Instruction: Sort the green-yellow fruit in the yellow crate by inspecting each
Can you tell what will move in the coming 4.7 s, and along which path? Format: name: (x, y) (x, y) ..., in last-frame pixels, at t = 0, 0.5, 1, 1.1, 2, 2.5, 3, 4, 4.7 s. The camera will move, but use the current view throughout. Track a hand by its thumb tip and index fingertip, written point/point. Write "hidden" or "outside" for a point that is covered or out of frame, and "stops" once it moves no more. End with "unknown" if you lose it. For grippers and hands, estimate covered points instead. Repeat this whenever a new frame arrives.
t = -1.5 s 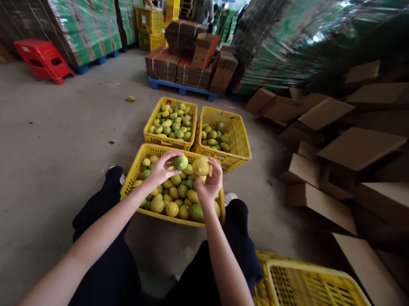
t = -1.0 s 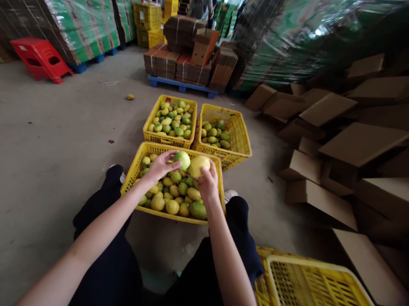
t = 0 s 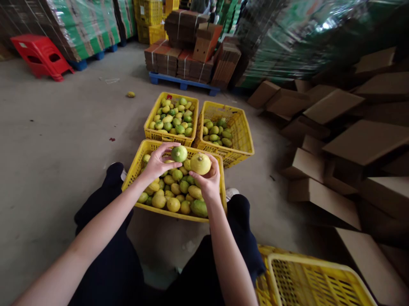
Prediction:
green lemon: (180, 154) (181, 158) (181, 162) (181, 161) (170, 165) (174, 170) (172, 167) (183, 160) (184, 157)
large pale yellow lemon: (201, 163) (198, 164) (197, 169) (196, 168) (200, 176) (199, 175) (196, 172) (199, 164) (201, 162)
left hand: (183, 165)/(180, 147) (184, 168)/(184, 154) (179, 151)/(182, 161) (181, 155)/(182, 158) (170, 154)/(175, 158) (175, 158)/(180, 162) (172, 158)/(176, 160) (184, 160)/(182, 155) (181, 163)/(179, 148)
right hand: (188, 171)/(204, 156) (186, 170)/(201, 156) (205, 162)/(193, 164) (202, 162)/(195, 162) (206, 160)/(194, 164) (205, 161)/(197, 162) (203, 160)/(196, 163) (200, 162)/(201, 158) (194, 173)/(210, 157)

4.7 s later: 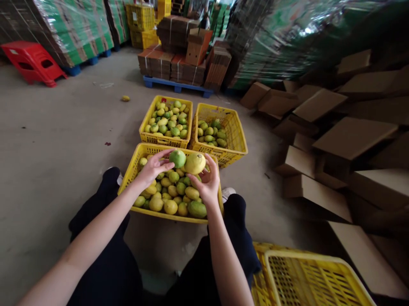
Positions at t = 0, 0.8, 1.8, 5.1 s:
green lemon: (178, 159) (172, 161) (166, 167) hidden
large pale yellow lemon: (195, 163) (188, 168) (185, 180) hidden
left hand: (175, 165)/(173, 151) (168, 154)/(171, 153) (162, 159)/(167, 157) unknown
right hand: (188, 175)/(203, 158) (197, 167)/(192, 162) (191, 164)/(181, 170) (212, 155)/(207, 159)

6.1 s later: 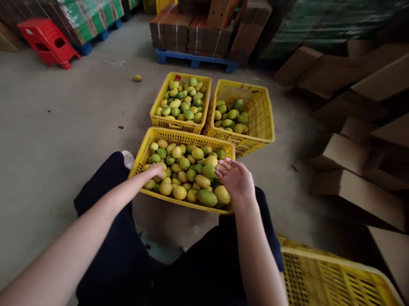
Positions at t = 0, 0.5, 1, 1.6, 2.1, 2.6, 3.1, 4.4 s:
small oval yellow lemon: (161, 170) (184, 161) (208, 168) (209, 168) (207, 167) (207, 154) (216, 156) (197, 164)
large bumpy yellow lemon: hidden hidden hidden hidden (162, 167) (178, 153) (189, 159) (177, 156)
left hand: (161, 180)/(164, 170) (184, 166)/(181, 160) (177, 178)/(179, 173) (160, 177)/(168, 167) (164, 170)/(167, 164) (184, 165)/(177, 145) (197, 172)/(188, 149) (171, 141)/(182, 150)
right hand: (228, 160)/(227, 161) (196, 159)/(198, 159) (210, 156)/(212, 158) (212, 160)/(215, 159) (209, 162)/(210, 159) (213, 147)/(208, 149) (218, 156)/(219, 152) (202, 158)/(201, 157)

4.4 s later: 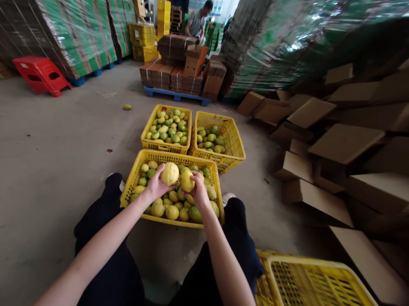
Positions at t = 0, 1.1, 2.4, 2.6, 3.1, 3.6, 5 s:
small oval yellow lemon: (187, 180) (166, 172) (158, 181) (159, 181) (160, 181) (161, 176) (171, 168)
large bumpy yellow lemon: (169, 173) (172, 186) (174, 184) (175, 183) (175, 184) (187, 178) (188, 174)
left hand: (165, 161)/(173, 169) (161, 162)/(171, 168) (153, 162)/(155, 171) (156, 164)/(160, 170) (161, 167)/(168, 167) (160, 167)/(167, 166) (178, 175)/(169, 161)
right hand: (191, 175)/(190, 174) (166, 194)/(177, 177) (175, 192)/(173, 177) (176, 191)/(173, 176) (172, 193)/(175, 178) (191, 172)/(187, 171) (180, 179)/(194, 171)

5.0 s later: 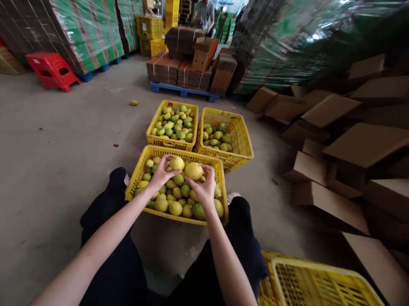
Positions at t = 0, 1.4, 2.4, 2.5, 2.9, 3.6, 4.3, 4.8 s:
small oval yellow lemon: (176, 164) (167, 173) (153, 202) (155, 192) (167, 175) (170, 166) (178, 168) (169, 177)
large bumpy yellow lemon: (194, 171) (193, 180) (198, 225) (198, 211) (196, 178) (202, 176) (196, 174) (187, 178)
left hand: (183, 172)/(174, 157) (166, 160)/(170, 163) (152, 189)/(164, 184) (153, 179)/(166, 177) (165, 168)/(176, 173) (174, 170)/(166, 155) (174, 173)/(172, 156) (175, 178)/(172, 169)
right hand: (185, 176)/(199, 168) (200, 165)/(191, 168) (207, 211)/(194, 210) (205, 198)/(194, 199) (200, 171)/(194, 173) (198, 176)/(208, 166) (188, 183)/(205, 167) (179, 187)/(189, 170)

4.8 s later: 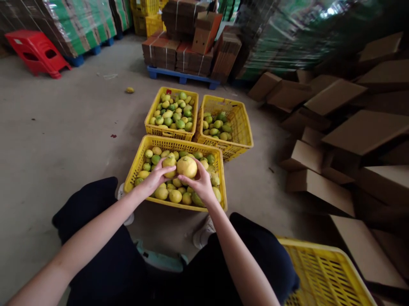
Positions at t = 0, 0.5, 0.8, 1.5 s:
small oval yellow lemon: (169, 167) (170, 167) (169, 167) (175, 160)
large bumpy yellow lemon: (187, 167) (191, 175) (194, 171) (198, 168)
left hand: (175, 168)/(172, 159) (171, 155)/(178, 163) (167, 157)/(178, 158) (182, 166)/(178, 149)
right hand: (179, 176)/(189, 159) (196, 163)/(188, 168) (202, 163)/(191, 163) (194, 168)/(205, 157)

